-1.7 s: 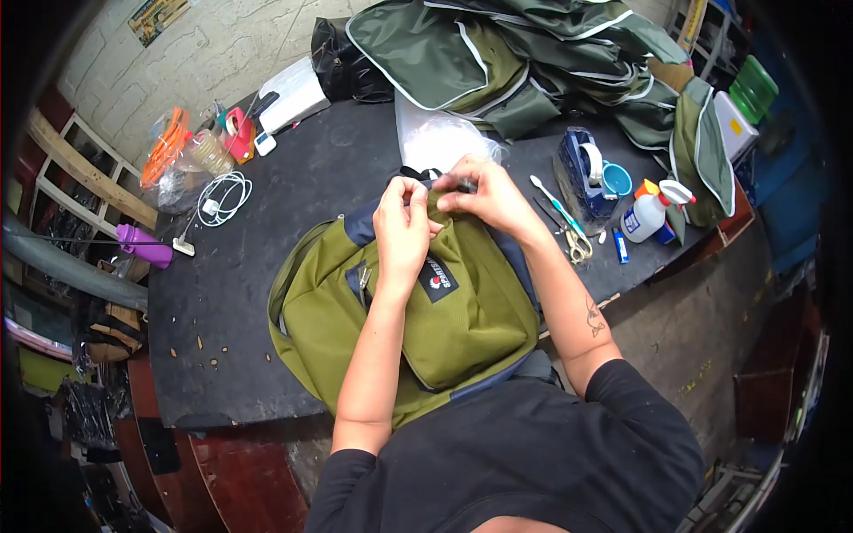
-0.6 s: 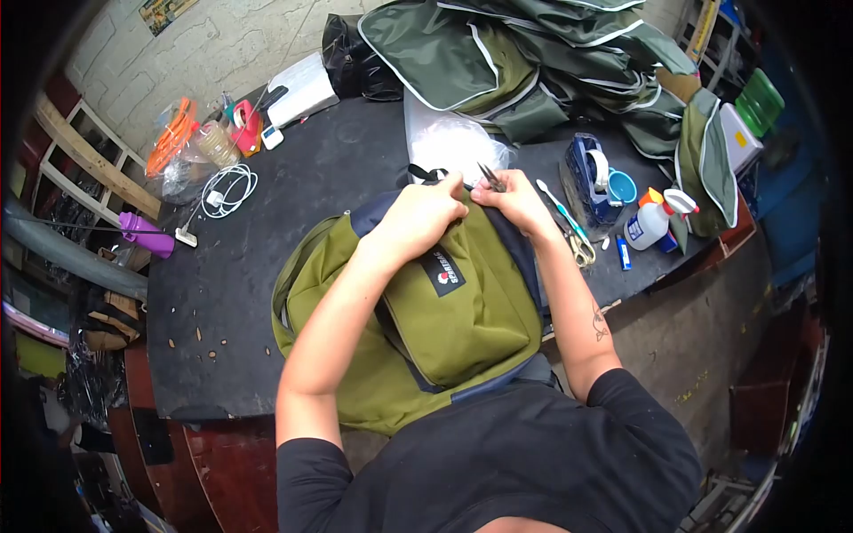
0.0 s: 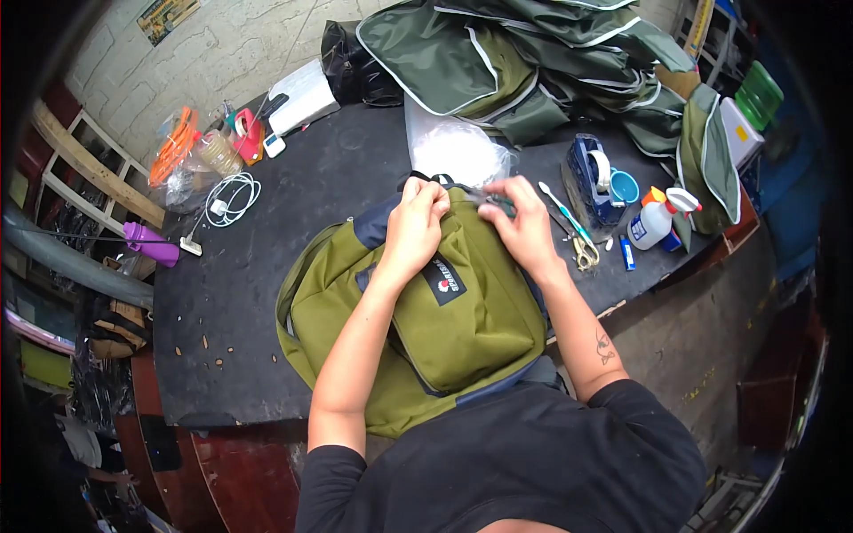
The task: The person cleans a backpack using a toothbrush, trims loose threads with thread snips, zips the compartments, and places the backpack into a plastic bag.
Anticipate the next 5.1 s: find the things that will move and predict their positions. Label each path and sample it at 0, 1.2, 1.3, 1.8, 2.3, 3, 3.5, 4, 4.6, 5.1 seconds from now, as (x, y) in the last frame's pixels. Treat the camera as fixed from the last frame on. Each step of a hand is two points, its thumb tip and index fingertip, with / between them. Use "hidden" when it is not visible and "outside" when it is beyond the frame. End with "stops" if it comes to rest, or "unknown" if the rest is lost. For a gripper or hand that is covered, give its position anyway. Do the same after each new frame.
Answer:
olive green and navy backpack: (413, 309) (418, 307) (417, 307) (418, 307) (419, 306) (429, 301) stops
teal thread snips: (490, 201) (486, 183) (482, 179) (498, 203) (520, 204) (535, 186) (522, 200) (537, 222) (534, 206) (515, 206)
left hand: (442, 203)/(439, 202) (453, 205)/(452, 209) (458, 205)/(456, 208) (453, 204)/(453, 208) (455, 202)/(456, 205) (500, 188)/(497, 180) (488, 183)/(489, 186) (500, 206)/(497, 207) (461, 184)/(462, 188) (478, 224)/(476, 222)
right hand: (482, 206)/(490, 195) (473, 193)/(473, 193) (470, 187)/(470, 189) (492, 205)/(490, 201) (506, 204)/(504, 203) (512, 187)/(511, 190) (520, 208)/(526, 192) (518, 220)/(520, 221) (512, 201)/(510, 209) (492, 202)/(507, 198)

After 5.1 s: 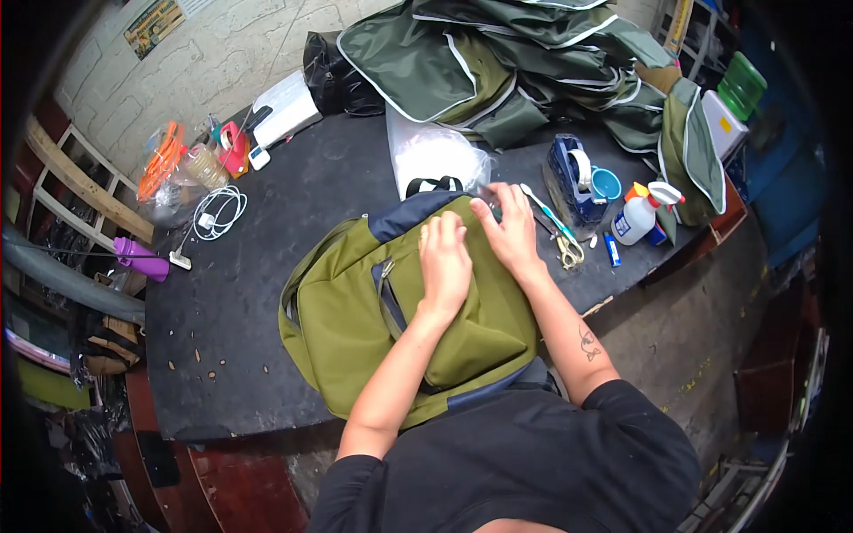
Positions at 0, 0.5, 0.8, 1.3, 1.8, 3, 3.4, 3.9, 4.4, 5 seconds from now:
teal thread snips: (494, 208) (484, 220) (479, 214) (510, 217) (504, 212) (479, 206) (563, 237) (521, 250) (408, 293) (410, 303)
left hand: (459, 227)/(456, 225) (440, 233)/(440, 238) (441, 233)/(439, 237) (437, 220)/(435, 226) (458, 205)/(453, 202) (447, 207)/(445, 209) (241, 371)/(231, 368) (389, 288)/(408, 277) (447, 330)/(446, 323) (383, 266)/(384, 257)
right hand: (472, 205)/(487, 201) (465, 219)/(485, 215) (464, 214)/(484, 211) (508, 186)/(502, 198) (483, 213)/(483, 210) (473, 224)/(471, 200) (551, 237)/(556, 219) (508, 243)/(514, 231) (417, 294)/(402, 277) (416, 298)/(410, 291)

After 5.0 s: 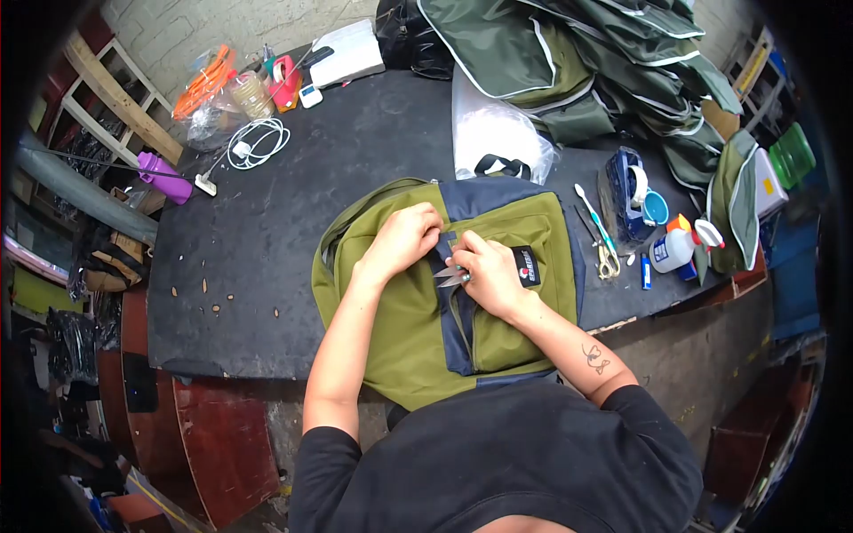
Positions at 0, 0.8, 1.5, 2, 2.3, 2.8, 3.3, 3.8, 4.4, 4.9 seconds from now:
olive green and navy backpack: (446, 288) (443, 284) (452, 281) (444, 265) (449, 291) (460, 256) (429, 241) (436, 246) (443, 230) (392, 68)
teal thread snips: (454, 276) (446, 239) (576, 232) (559, 191) (473, 153) (581, 84) (580, 199) (539, 204) (587, 231) (595, 250)
left hand: (433, 231)/(436, 223) (425, 222)/(424, 217) (353, 274)/(373, 265) (436, 227)/(460, 206) (475, 267)/(498, 250) (434, 178)/(469, 162) (427, 165)/(435, 157) (490, 188)/(473, 201) (466, 109)/(463, 130) (321, 26)/(306, 32)
right hand: (461, 271)/(457, 263) (451, 229)/(455, 224) (555, 233)/(564, 234) (530, 187)/(544, 186) (460, 174)/(476, 165) (540, 81)/(548, 94) (534, 202)/(537, 180) (508, 199)/(511, 196) (569, 227)/(568, 234) (590, 220)/(587, 215)

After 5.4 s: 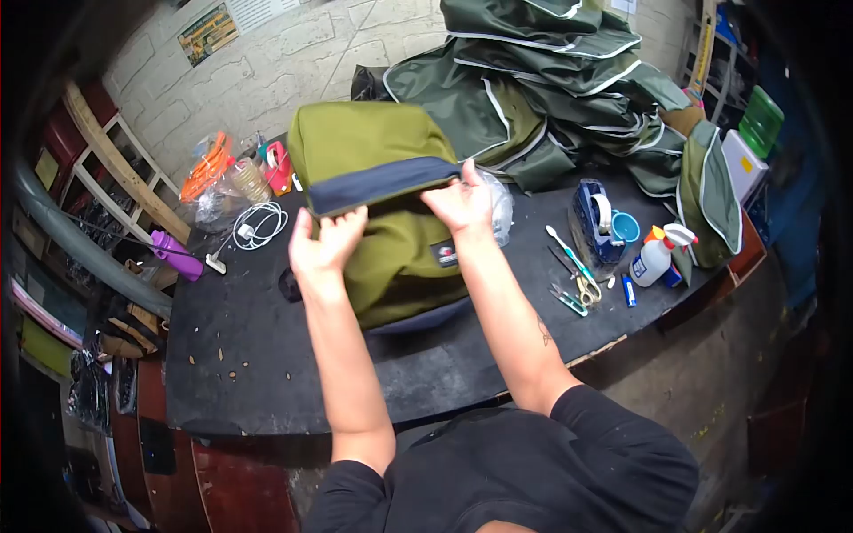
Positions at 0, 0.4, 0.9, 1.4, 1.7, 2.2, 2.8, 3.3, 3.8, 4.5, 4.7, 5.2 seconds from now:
olive green and navy backpack: (386, 217) (382, 225) (400, 235) (419, 254) (422, 257) (418, 261) (411, 260) (420, 254) (442, 251) (429, 272) stops
left hand: (308, 204)/(328, 190) (326, 280)/(339, 258) (333, 280)/(344, 261) (406, 231)/(392, 221) (414, 234)/(413, 236) (428, 218)/(422, 227) (460, 217)/(455, 217) (441, 204)/(437, 203) (370, 242)/(368, 241) (342, 299)/(321, 287) (334, 344)/(321, 339) (504, 364)/(504, 332)
right hand: (466, 158)/(429, 151) (470, 200)/(439, 196) (485, 206)/(454, 206) (494, 247)/(491, 243) (481, 292)/(488, 262) (488, 291)/(490, 271) (477, 218)/(472, 206) (453, 214)/(453, 203) (487, 215)/(484, 206) (554, 239)/(558, 223) (583, 286)/(588, 276) (579, 277)/(583, 266)

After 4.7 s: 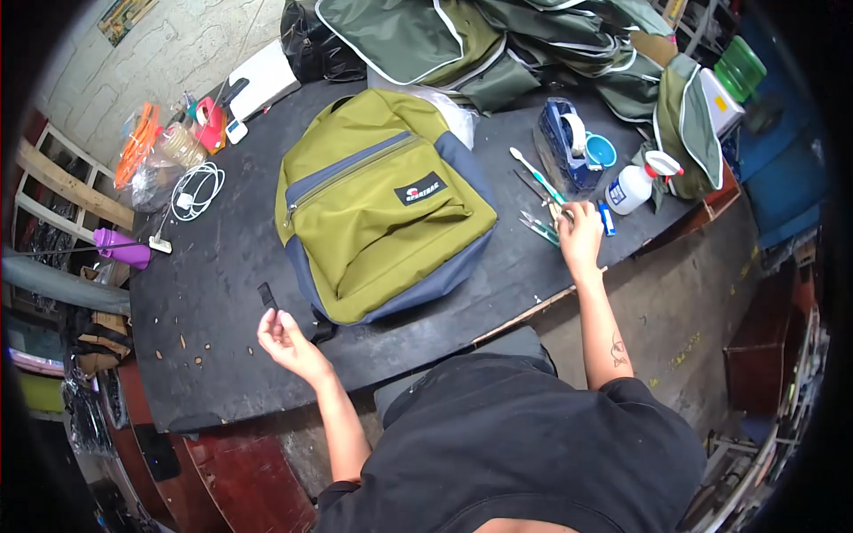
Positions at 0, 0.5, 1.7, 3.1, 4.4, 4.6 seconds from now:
white and teal toothbrush: (538, 177) (536, 175) (612, 159) (599, 189) (493, 243) (385, 314)
left hand: (285, 313)/(270, 309) (479, 313)/(476, 277) unknown
right hand: (559, 215)/(564, 204) (552, 205)/(556, 192) (629, 170)/(628, 166) (600, 225)/(602, 201) (545, 259)/(524, 240) (433, 312)/(411, 303)

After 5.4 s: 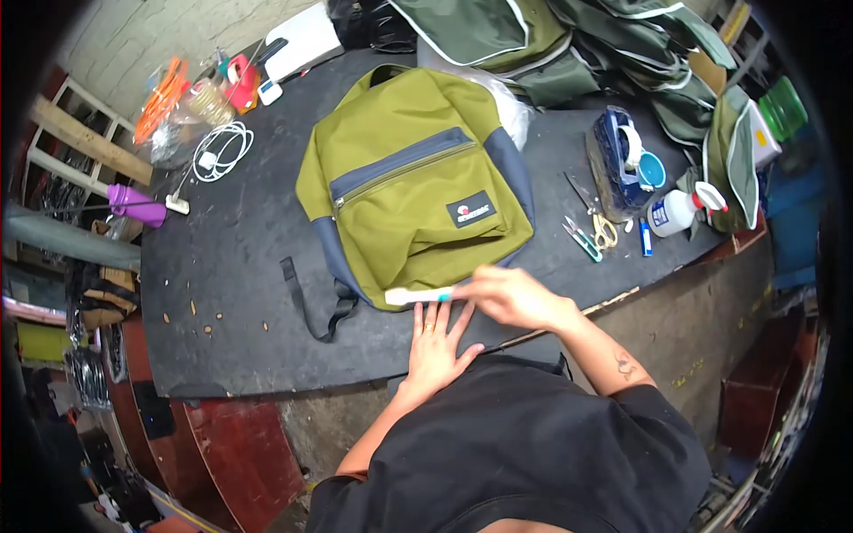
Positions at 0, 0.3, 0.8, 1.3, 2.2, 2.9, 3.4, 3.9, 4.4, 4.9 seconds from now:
white and teal toothbrush: (433, 296) (596, 193) (574, 213) (574, 213) (574, 213) (574, 213) (574, 213) (574, 213) (574, 213) hidden
blue lighter: (646, 237) (646, 237) (646, 237) (649, 237) (517, 224) (504, 216) (479, 223) (578, 228) (527, 216) (531, 203)
left hand: (481, 344)/(468, 309) (466, 321)/(462, 292) (391, 288)/(340, 271) unknown
right hand: (484, 291)/(467, 276) (601, 221)/(599, 208) (624, 227)/(625, 226) (625, 229)/(627, 224) (510, 226)/(518, 204) (485, 225)/(505, 208) (468, 226)/(485, 210) (560, 223)/(580, 222) (512, 220)/(530, 209) (512, 204)/(529, 196)

